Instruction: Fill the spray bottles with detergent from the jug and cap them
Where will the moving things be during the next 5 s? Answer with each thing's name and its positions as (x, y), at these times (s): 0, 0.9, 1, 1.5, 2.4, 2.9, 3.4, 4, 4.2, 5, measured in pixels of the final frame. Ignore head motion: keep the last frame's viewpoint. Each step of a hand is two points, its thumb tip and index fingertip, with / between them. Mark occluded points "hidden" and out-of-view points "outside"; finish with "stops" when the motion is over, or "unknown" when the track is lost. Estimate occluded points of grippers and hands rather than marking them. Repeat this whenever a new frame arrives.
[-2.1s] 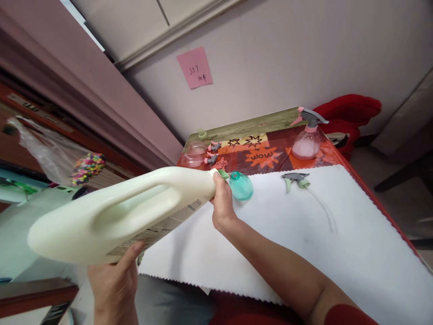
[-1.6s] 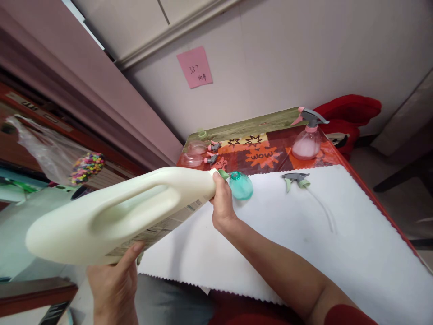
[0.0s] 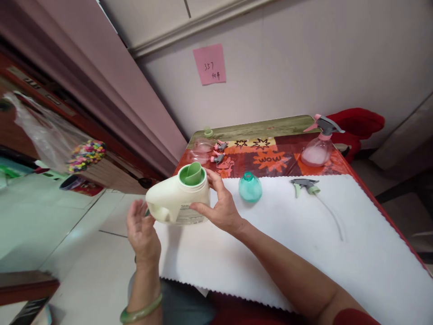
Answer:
white detergent jug: (179, 198) (165, 196) (158, 192) (162, 187) stops
teal spray bottle: (250, 189) (250, 189) (250, 189) (250, 189) (249, 187) (232, 189) (233, 191) (235, 194) (234, 194) (232, 202)
green and grey spray head: (306, 186) (306, 186) (306, 186) (306, 186) (306, 186) (306, 186) (306, 186) (307, 180) (313, 182) outside
left hand: (152, 213)/(139, 203) (155, 202)/(150, 200) (150, 201)/(146, 199) (156, 202)/(141, 206) (262, 199)/(241, 179) (244, 195)/(227, 183) unknown
right hand: (191, 206)/(203, 171) (194, 205)/(191, 217) (191, 207)/(189, 219) (191, 204)/(190, 218) (181, 224)/(182, 249) (193, 198)/(190, 225) (235, 183)/(235, 186) (310, 187)/(315, 184) (314, 190)/(319, 189) (348, 179)/(348, 164)

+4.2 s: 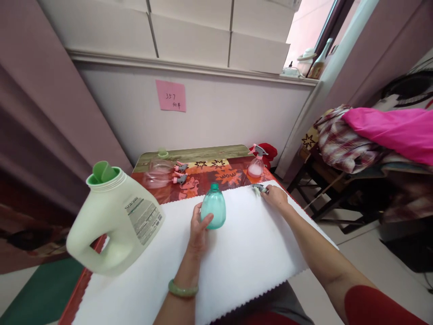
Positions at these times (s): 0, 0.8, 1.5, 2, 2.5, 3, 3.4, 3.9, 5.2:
teal spray bottle: (213, 208) (212, 219) (217, 222) (217, 223) (215, 223) (220, 220) (220, 219) (220, 215) (216, 213)
green and grey spray head: (260, 189) (311, 167) (254, 186) (242, 192) (241, 191) (232, 181) (241, 185) (246, 186) (239, 188)
left hand: (211, 214)/(206, 205) (197, 212)/(212, 206) (202, 214)/(215, 207) (198, 211)/(223, 211) (195, 210)/(226, 217) (212, 218)/(218, 207) (210, 216)/(218, 208) (205, 214)/(217, 207) (205, 211)/(209, 201)
right hand: (263, 194)/(265, 192) (291, 164)/(286, 161) (240, 191)/(238, 189) (231, 201)/(225, 198) (231, 199)/(225, 197) (225, 192)/(240, 199) (232, 190)/(227, 190) (234, 189)/(230, 187) (231, 191)/(230, 189)

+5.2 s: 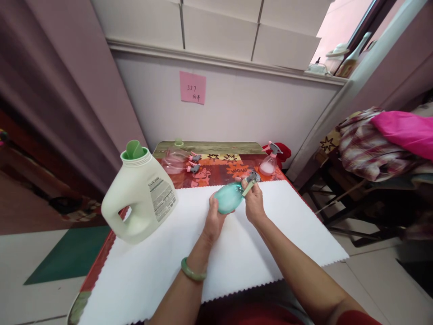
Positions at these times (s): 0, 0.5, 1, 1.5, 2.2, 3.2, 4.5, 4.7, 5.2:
teal spray bottle: (229, 199) (232, 202) (231, 200) (232, 200) (230, 202) (231, 204) (230, 204) (229, 202) (229, 209)
green and grey spray head: (252, 180) (257, 178) (258, 180) (260, 180) (258, 183) (260, 183) (257, 182) (253, 176) (250, 184)
left hand: (217, 197)/(220, 190) (233, 212)/(232, 195) (241, 217)/(222, 195) (225, 201)/(226, 193) (222, 203)/(228, 194) (231, 210)/(226, 197) (231, 211)/(227, 197) (223, 202)/(231, 201) (210, 197)/(239, 219)
right hand: (243, 181)/(242, 180) (247, 180)/(239, 180) (248, 181)/(238, 182) (249, 180)/(240, 181) (246, 184)/(240, 185) (244, 187)/(242, 184) (242, 183)/(241, 182) (234, 192)/(241, 179) (242, 199)/(236, 186)

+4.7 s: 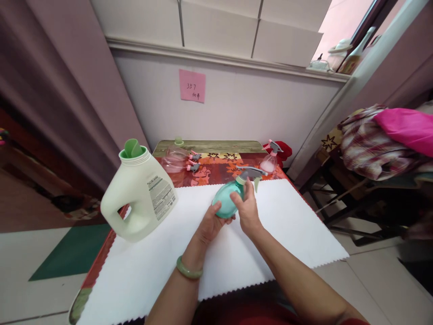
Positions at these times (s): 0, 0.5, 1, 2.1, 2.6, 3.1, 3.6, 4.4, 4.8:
teal spray bottle: (227, 200) (227, 208) (226, 204) (234, 201) (279, 176) stops
green and grey spray head: (251, 174) (247, 183) (248, 186) (257, 177) (294, 162) (289, 161) (285, 161) stops
clear pink spray bottle: (174, 166) (174, 166) (174, 166) (174, 166) (174, 166) (174, 166) (174, 166) (174, 168) (201, 180)
pink and grey spray head: (194, 167) (194, 167) (194, 167) (194, 167) (194, 167) (194, 167) (194, 167) (190, 171) (226, 174)
left hand: (221, 201)/(229, 199) (209, 196)/(238, 218) (210, 195)/(227, 193) (215, 197)/(234, 200) (211, 193)/(224, 197) (209, 192)/(222, 197) (201, 193)/(217, 197) (201, 194)/(217, 198) (200, 194)/(193, 193)
right hand: (232, 191)/(240, 177) (240, 197)/(234, 185) (237, 189)/(236, 186) (229, 204)/(237, 194) (271, 177)/(287, 170) unknown

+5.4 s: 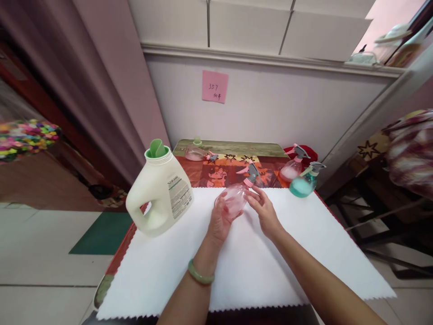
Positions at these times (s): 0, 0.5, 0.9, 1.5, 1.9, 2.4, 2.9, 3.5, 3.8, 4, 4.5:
clear pink spray bottle: (234, 200) (241, 202) (244, 207) (245, 202) (244, 201) (245, 205) (245, 204) (241, 203) (236, 195) (236, 193) (229, 197)
pink and grey spray head: (252, 173) (271, 183) (269, 181) (277, 179) (277, 182) (274, 180) (275, 181) (335, 168) (300, 175) (290, 191) (293, 200)
left hand: (224, 198)/(227, 193) (253, 218)/(232, 194) (229, 198)/(240, 204) (238, 205)/(238, 198) (247, 212)/(229, 191) (230, 198)/(241, 206) (250, 216)/(237, 198) (226, 195)/(239, 203) (231, 199)/(231, 194) (239, 205)/(229, 191) (237, 205)/(223, 196)
right hand: (250, 194)/(253, 187) (265, 177)/(262, 190) (260, 175)/(260, 187) (270, 171)/(265, 183) (271, 172)/(267, 184) (267, 172)/(262, 182) (268, 172)/(265, 184) (335, 153)/(317, 169) (296, 177)/(303, 181) (287, 197)/(291, 195) (298, 209)/(300, 198)

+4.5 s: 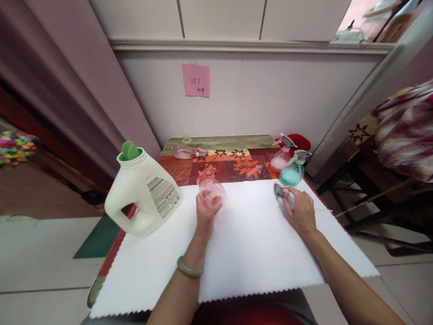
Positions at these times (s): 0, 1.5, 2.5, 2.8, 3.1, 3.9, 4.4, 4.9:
white detergent jug: (143, 193) (143, 193) (158, 198) (166, 220) (173, 218) (164, 222) (158, 215) (161, 203)
clear pink spray bottle: (212, 194) (233, 187) stops
left hand: (221, 201)/(208, 193) (166, 222)/(113, 228) (131, 195)/(121, 205) (157, 212)/(147, 218) (166, 220)/(151, 208) (165, 247)/(152, 240) (163, 237)/(144, 233) (164, 223)/(143, 223)
right hand: (285, 199)/(286, 189) (289, 199)/(290, 193) (273, 206)/(274, 197) (213, 196)/(209, 189) (203, 199)/(197, 191) (208, 189)/(198, 195) (221, 176)/(210, 176) (223, 171)/(211, 172)

